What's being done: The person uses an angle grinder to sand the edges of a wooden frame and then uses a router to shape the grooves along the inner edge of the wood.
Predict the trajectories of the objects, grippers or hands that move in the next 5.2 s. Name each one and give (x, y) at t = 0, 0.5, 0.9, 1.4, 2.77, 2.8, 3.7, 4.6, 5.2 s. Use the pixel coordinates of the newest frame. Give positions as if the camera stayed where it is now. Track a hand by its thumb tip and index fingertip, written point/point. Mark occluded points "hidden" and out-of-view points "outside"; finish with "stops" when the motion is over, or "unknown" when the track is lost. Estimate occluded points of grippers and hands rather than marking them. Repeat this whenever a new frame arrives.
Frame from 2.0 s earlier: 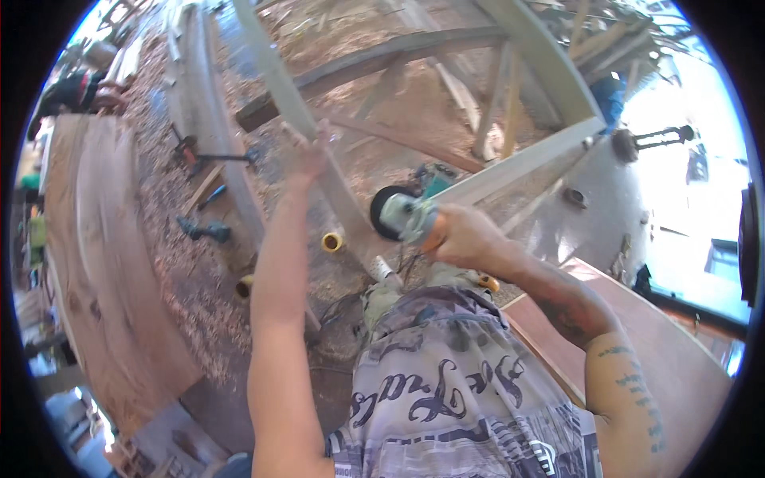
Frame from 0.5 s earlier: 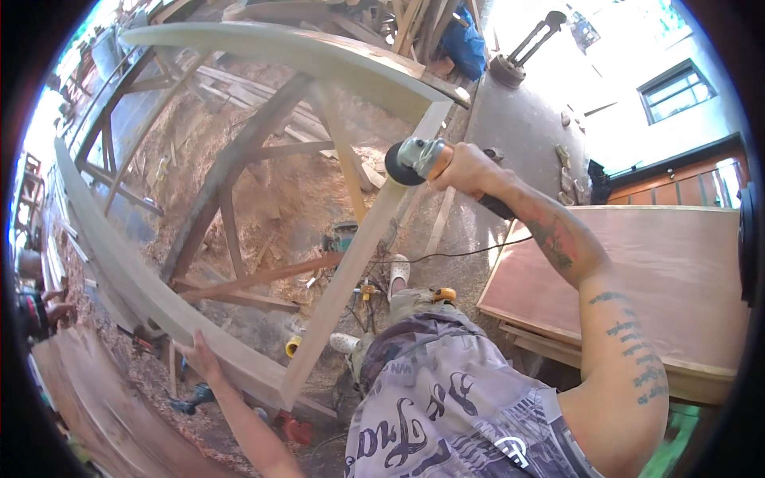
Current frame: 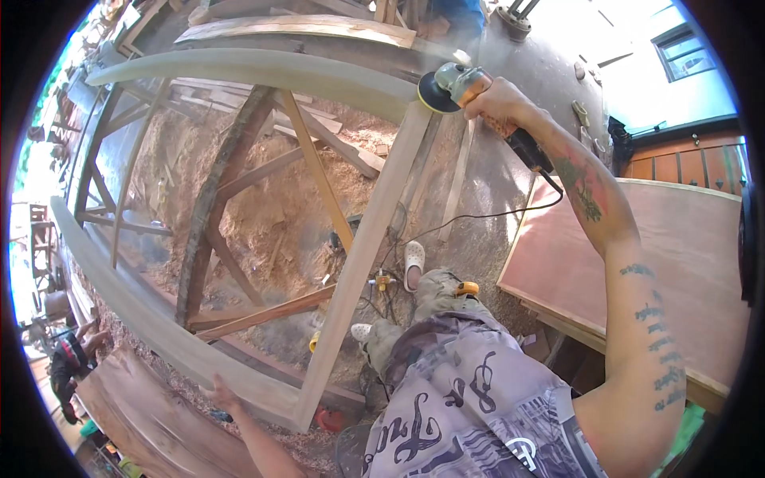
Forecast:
orange angle grinder with sanding disc: (473, 93) (384, 237) (325, 353) (263, 397) (158, 321) (153, 322) (238, 392) (356, 291) (460, 96)
left hand: (214, 372)/(200, 381) (216, 361)/(201, 367) (210, 377)/(219, 360) (371, 439)/(385, 429) (316, 404)/(313, 389) (315, 405)/(311, 390) (295, 433)/(301, 404) (245, 367)/(220, 381) (243, 380)/(222, 390)
right hand: (471, 119)/(480, 116) (406, 255)/(410, 231) (338, 375)/(328, 354) (278, 403)/(266, 391) (172, 327)/(169, 319) (168, 328)/(165, 320) (257, 400)/(242, 385) (383, 316)/(381, 297) (463, 116)/(472, 109)

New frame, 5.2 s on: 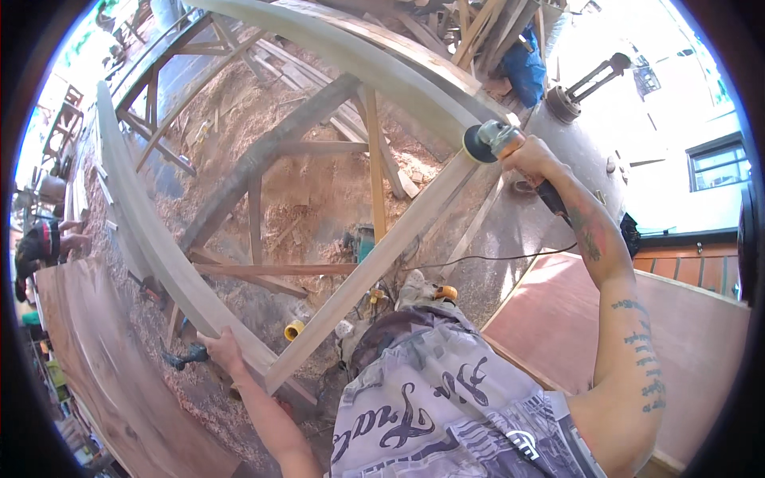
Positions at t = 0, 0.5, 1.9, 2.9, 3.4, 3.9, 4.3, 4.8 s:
orange angle grinder with sanding disc: (510, 147) (497, 169) (399, 405) (564, 410) (532, 358) (553, 276) (546, 262) (498, 354)
left hand: (224, 326)/(197, 329) (226, 319)/(198, 324) (403, 407)/(415, 395) (518, 433)/(519, 414) (498, 348)/(490, 323) (418, 207)/(410, 173) (418, 211)/(406, 188) (467, 387)/(461, 381)
right hand: (508, 163)/(515, 160) (491, 181)/(499, 179) (392, 433)/(389, 417) (553, 402)/(549, 396) (514, 356)/(514, 354) (537, 281)/(536, 281) (531, 269)/(532, 271) (484, 342)/(486, 336)

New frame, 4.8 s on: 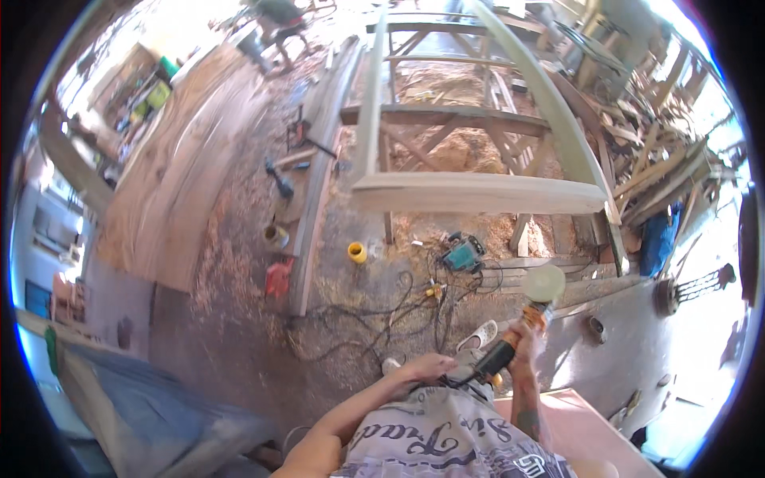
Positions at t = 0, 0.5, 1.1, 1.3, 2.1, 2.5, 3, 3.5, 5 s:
orange angle grinder with sanding disc: (527, 320) (296, 323) (233, 251) (243, 227) (275, 200) (284, 212) (288, 214) (279, 203) (279, 203)
left hand: (455, 370)/(451, 369) (347, 367)/(346, 351) (259, 289)/(260, 291) (264, 250)/(265, 254) (291, 213)/(289, 219) (299, 220)/(298, 231) (302, 221)/(299, 235) (309, 198)/(311, 203) (484, 183)/(491, 155)
right hand: (514, 325)/(517, 324) (320, 335)/(321, 336) (264, 273)/(274, 268) (330, 191)/(343, 179) (383, 195)/(414, 180) (380, 198)/(414, 181) (379, 192)/(407, 174) (348, 167)/(358, 149) (430, 238)/(434, 234)

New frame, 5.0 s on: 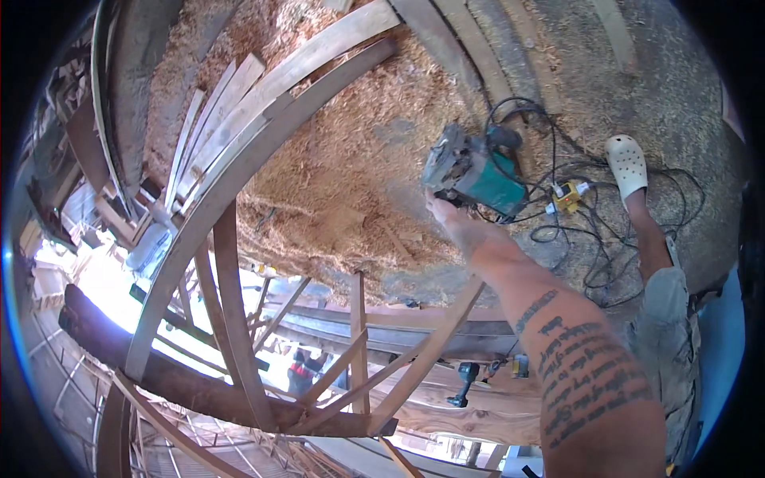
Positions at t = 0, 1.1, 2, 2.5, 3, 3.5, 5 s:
green corded plunge router: (476, 173) (601, 202) (603, 467) (605, 455) (662, 427) (669, 447) (603, 466)
left hand: (388, 476)/(329, 472) outside (585, 429)/(596, 419) (589, 444)/(600, 432) (623, 430)/(628, 418) (621, 420)/(623, 412) outside
right hand: (454, 207)/(443, 203) (603, 217)/(599, 198) outside (620, 471)/(606, 474) (677, 442)/(670, 442) unknown

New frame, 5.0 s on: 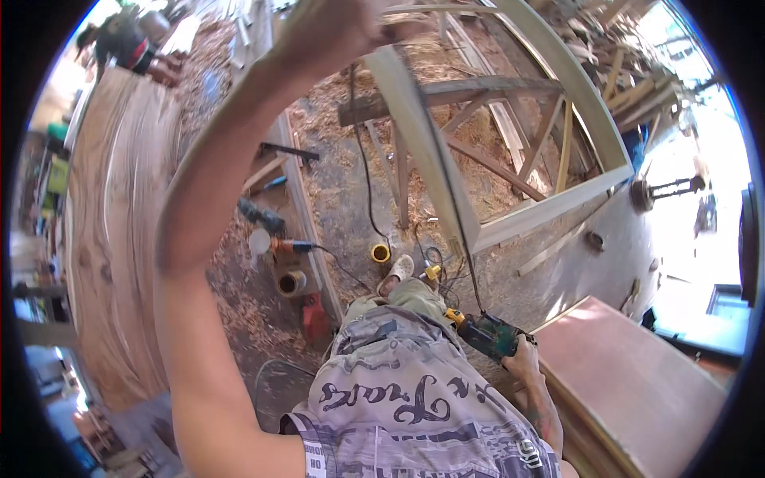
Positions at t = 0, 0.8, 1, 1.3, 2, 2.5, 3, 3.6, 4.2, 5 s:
green corded plunge router: (493, 337) (468, 325) (451, 303) (419, 262) (388, 210) (338, 184) (310, 174) (300, 156) outside outside
left hand: (424, 26)/(377, 20) (384, 4)/outside (367, 14)/(377, 15) (352, 11)/(356, 26) outside (308, 65)/(290, 66) (320, 33)/(315, 46) (304, 57)/(306, 50) (327, 8)/(334, 15) outside
right hand: (508, 357)/(517, 342) (479, 355)/(496, 343) (462, 331)/(479, 322) (425, 290)/(447, 284) (380, 228)/(400, 230) (319, 198)/(343, 201) (286, 185)/(307, 195) (277, 163)/(298, 171) outside outside

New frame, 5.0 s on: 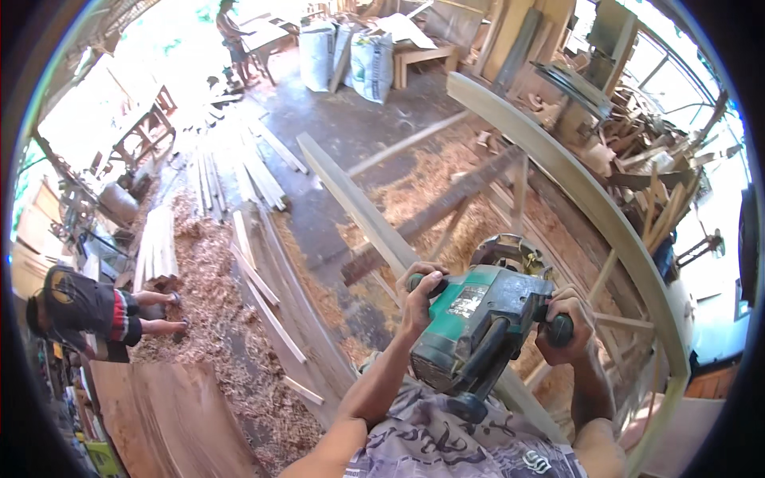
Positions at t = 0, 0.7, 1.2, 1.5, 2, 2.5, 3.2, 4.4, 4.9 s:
green corded plunge router: (480, 320) (385, 174) (334, 120) (325, 110) (308, 110) (302, 117) (303, 115) (289, 124) (288, 119)
left hand: (435, 275)/(440, 274) (340, 163)/(338, 168) (298, 129)/(298, 128) (288, 121)/(289, 127) (279, 119)/(280, 123) (273, 123)/(274, 126) (272, 126)/(275, 131) (267, 147)/(267, 149) (261, 140)/(259, 143)
right hand: (539, 327)/(547, 313) (420, 166)/(426, 162) (367, 118)/(367, 113) (353, 107)/(350, 103) (335, 92)/(333, 92) (329, 95)/(328, 95) (324, 93)/(324, 93) (326, 110)/(324, 110) (326, 105)/(324, 107)

